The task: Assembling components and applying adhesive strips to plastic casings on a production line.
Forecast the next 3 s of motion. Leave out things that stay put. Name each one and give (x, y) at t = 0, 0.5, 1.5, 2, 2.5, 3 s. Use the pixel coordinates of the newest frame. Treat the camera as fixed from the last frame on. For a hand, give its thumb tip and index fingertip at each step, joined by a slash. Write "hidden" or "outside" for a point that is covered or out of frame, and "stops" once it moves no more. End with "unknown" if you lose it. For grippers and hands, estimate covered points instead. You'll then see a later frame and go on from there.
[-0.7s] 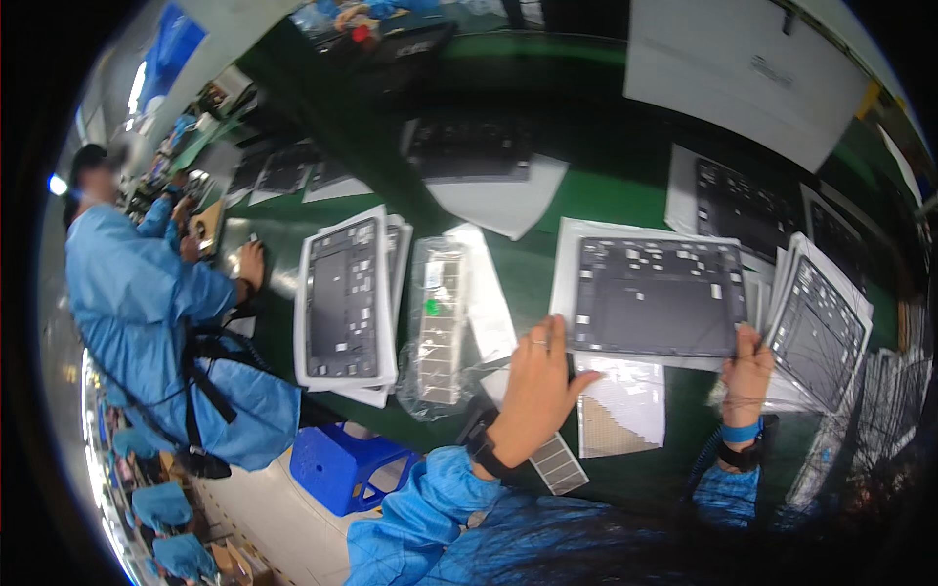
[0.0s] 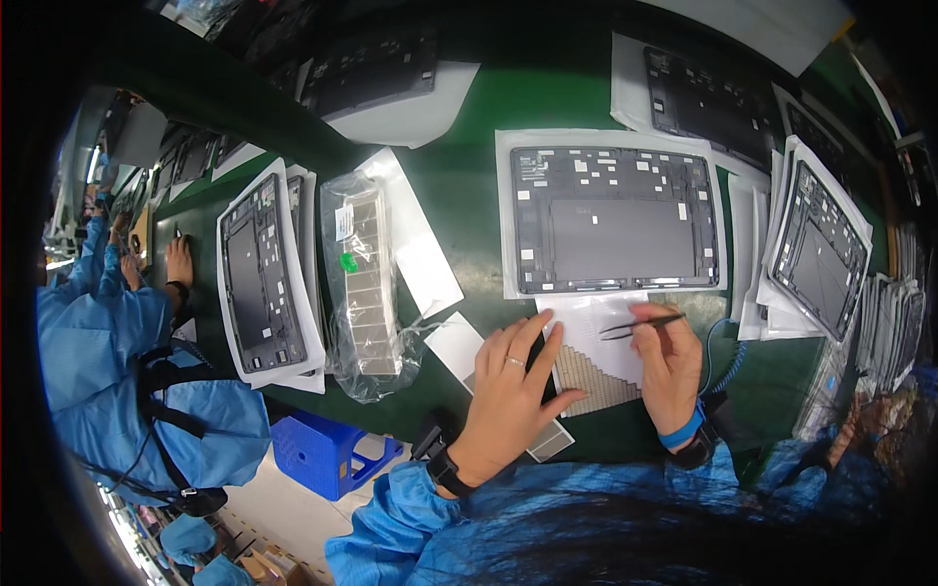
black tweezers: (645, 324) (606, 370) (630, 351) (636, 155) (628, 158) (629, 161)
left hand: (576, 395)/(560, 328) (585, 406)/(575, 348) (585, 406)/(563, 336) (606, 266)/(572, 196) (600, 251)/(571, 180) (600, 251)/(581, 175)
right hand: (639, 327)/(631, 315) (586, 383)/(593, 360) (601, 350)/(602, 344) (605, 146)/(609, 158) stops

